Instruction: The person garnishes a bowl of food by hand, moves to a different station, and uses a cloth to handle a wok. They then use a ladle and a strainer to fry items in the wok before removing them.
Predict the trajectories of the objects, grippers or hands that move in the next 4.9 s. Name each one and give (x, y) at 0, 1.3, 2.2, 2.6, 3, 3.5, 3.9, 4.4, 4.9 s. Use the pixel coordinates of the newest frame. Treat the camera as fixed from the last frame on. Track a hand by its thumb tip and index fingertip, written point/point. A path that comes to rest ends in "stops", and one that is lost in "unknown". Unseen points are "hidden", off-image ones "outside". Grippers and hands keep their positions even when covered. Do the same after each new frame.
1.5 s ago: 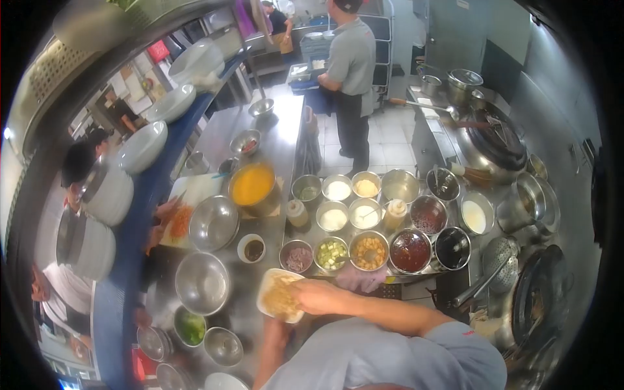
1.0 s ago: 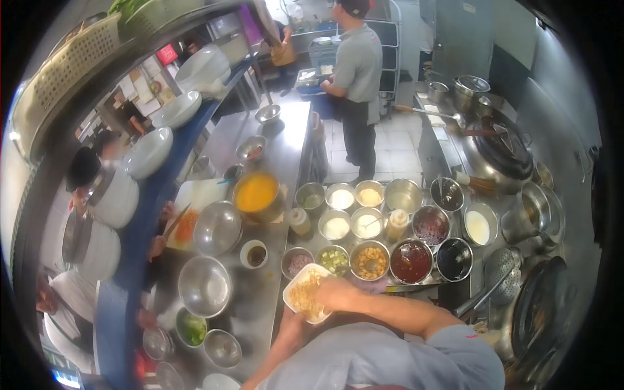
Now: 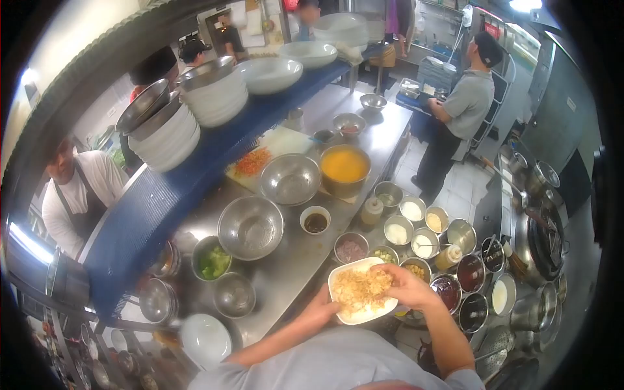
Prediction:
white square dish of food: (363, 291) (344, 297) (310, 269) (305, 258) stops
left hand: (342, 306)/(341, 285) (317, 316)/(319, 286) (301, 281)/(296, 270) (298, 281)/(308, 286) (328, 326)/(326, 328) (323, 349)/(318, 353) (322, 343)/(317, 345) (325, 346)/(319, 344) (318, 352)/(315, 353)
right hand: (386, 291)/(374, 273) (368, 288)/(348, 285) (322, 261)/(323, 261) (316, 258)/(313, 254) (316, 257)/(312, 255) (314, 258)/(309, 253) (312, 255)/(306, 249) (321, 263)/(320, 257) (313, 260)/(312, 259)

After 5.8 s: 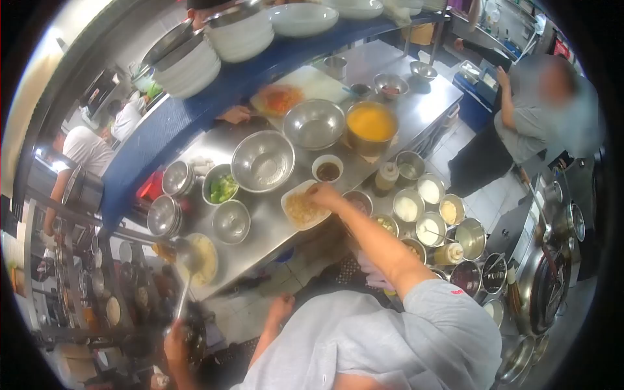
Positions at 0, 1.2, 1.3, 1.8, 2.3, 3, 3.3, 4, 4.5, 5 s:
long steel ladle: hidden hidden hidden (440, 373) (440, 373) (443, 375) (453, 384) (463, 376) (470, 368) (464, 370)
left hand: (293, 298)/(289, 296) (331, 277)/(328, 275) (336, 278)/(333, 276) (383, 306)/(379, 303) (400, 355)/(393, 353) (402, 380)/(402, 375) outside/(424, 388) (430, 367)/(431, 365) (434, 359)/(435, 357) (427, 362)/(428, 360)
right hand: (306, 199)/(309, 195) (484, 312)/(466, 309) (507, 341)/(494, 333) (391, 335)/(392, 332) outside outside outside outside outside outside

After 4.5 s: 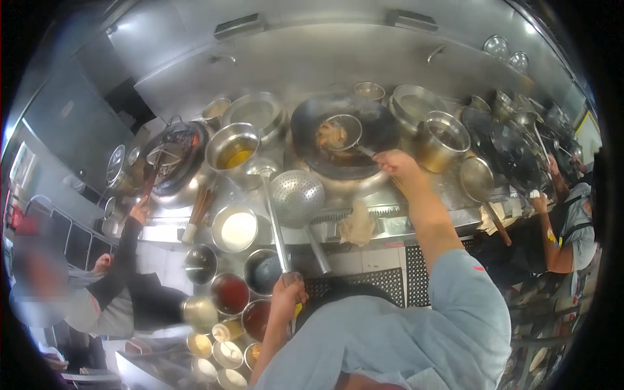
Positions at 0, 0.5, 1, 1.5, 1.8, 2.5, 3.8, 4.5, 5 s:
fine mesh strainer with metal handle: (342, 133) (331, 134) (324, 129) (297, 175) (345, 117) (329, 131) (450, 130) stops
long steel ladle: (274, 220) (281, 226) (278, 230) (278, 227) (281, 231) (276, 226) (299, 207) (411, 184) (425, 169)
beige cloth: (357, 225) (357, 225) (357, 225) (357, 225) (357, 225) (357, 225) (357, 225) (363, 220) (342, 200)
fried food strips: (331, 136) (319, 136) (309, 138) (299, 201) stops
left hand: (300, 283)/(298, 281) (309, 284)/(306, 281) (307, 282)/(305, 282) (305, 279)/(303, 278) (306, 284)/(303, 283) (304, 289)/(300, 287) (341, 269)/(338, 270) (375, 223)/(357, 220) (335, 191)/(342, 188)
right hand: (379, 160)/(375, 158) (382, 170)/(376, 167) (373, 190)/(369, 182) (355, 220)/(348, 208) (399, 169)/(393, 158) (377, 166)/(371, 161) (418, 197)/(408, 201) (421, 230)/(420, 230) (440, 223)/(438, 220)

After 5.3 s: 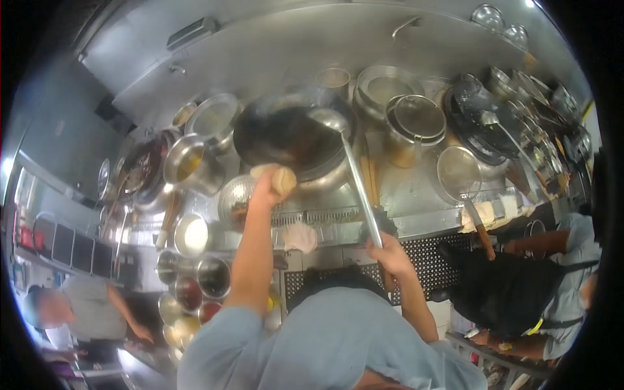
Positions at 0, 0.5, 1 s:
long steel ladle: (358, 180) (330, 175) (320, 152)
beige cloth: (277, 179) (273, 180) (271, 146)
black wok: (293, 132) (293, 131) (304, 107)
left hand: (273, 163)/(281, 166) (271, 169)/(278, 167) (270, 135)/(278, 136)
right hand: (370, 251)/(369, 247) (342, 238)/(345, 233) (330, 196)/(331, 179)

